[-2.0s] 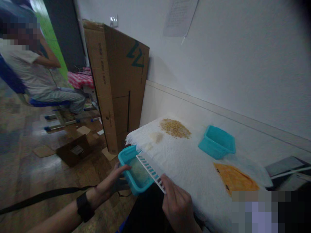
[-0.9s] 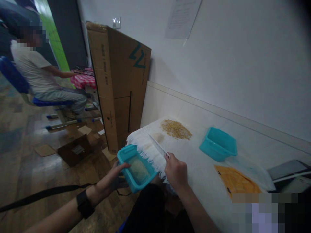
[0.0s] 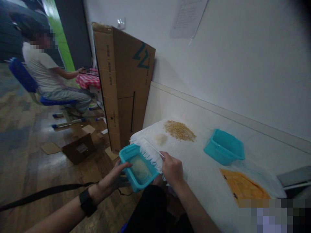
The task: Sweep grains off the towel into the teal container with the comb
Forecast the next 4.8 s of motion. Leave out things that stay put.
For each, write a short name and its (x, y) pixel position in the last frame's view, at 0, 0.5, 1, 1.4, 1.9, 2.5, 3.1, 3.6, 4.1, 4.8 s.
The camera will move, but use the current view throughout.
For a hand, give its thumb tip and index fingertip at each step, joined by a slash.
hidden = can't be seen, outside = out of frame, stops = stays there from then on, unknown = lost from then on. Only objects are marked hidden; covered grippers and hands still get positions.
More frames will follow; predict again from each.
white plastic comb: (155, 149) (168, 148) (169, 153) (169, 153) (162, 161) (155, 168) (159, 154) (159, 150) (155, 161) (168, 156)
right hand: (166, 156)/(161, 153) (178, 157)/(175, 156) (181, 162)/(177, 160) (180, 163)/(175, 161) (177, 174)/(170, 169) (173, 180)/(165, 173) (173, 163)/(166, 159) (170, 161)/(165, 157) (172, 168)/(164, 162) (179, 164)/(174, 161)

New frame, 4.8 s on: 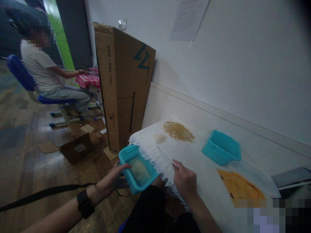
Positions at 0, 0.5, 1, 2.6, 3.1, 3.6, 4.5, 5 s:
white plastic comb: (167, 156) (162, 160) (172, 150) (155, 164) (156, 154) (166, 144) (159, 144) (158, 154)
right hand: (178, 165)/(173, 161) (176, 173)/(169, 166) (182, 162)/(178, 159) (172, 178)/(163, 171) (169, 164)/(162, 159) (176, 151)/(173, 151) (170, 151)/(166, 151) (169, 160)/(163, 157)

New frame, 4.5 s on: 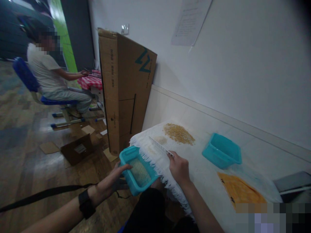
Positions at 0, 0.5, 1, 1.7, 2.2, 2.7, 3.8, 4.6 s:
white plastic comb: (160, 146) (159, 156) (154, 157) (152, 162) (158, 136) (158, 149) (163, 152) (157, 155)
right hand: (171, 154)/(167, 153) (170, 162)/(164, 159) (167, 165)/(159, 161) (167, 172)/(160, 167) (166, 144)/(164, 143) (167, 155)/(163, 153) (172, 161)/(169, 159) (167, 162)/(162, 161)

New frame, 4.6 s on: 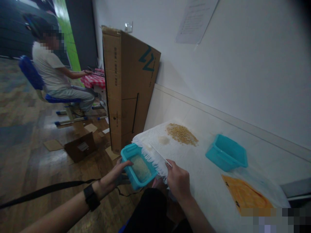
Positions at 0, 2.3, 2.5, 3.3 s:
white plastic comb: (160, 156) (162, 141) (158, 144) (169, 160)
right hand: (170, 163)/(165, 161) (170, 147)/(166, 145) (170, 154)/(165, 150) (183, 173)/(176, 168)

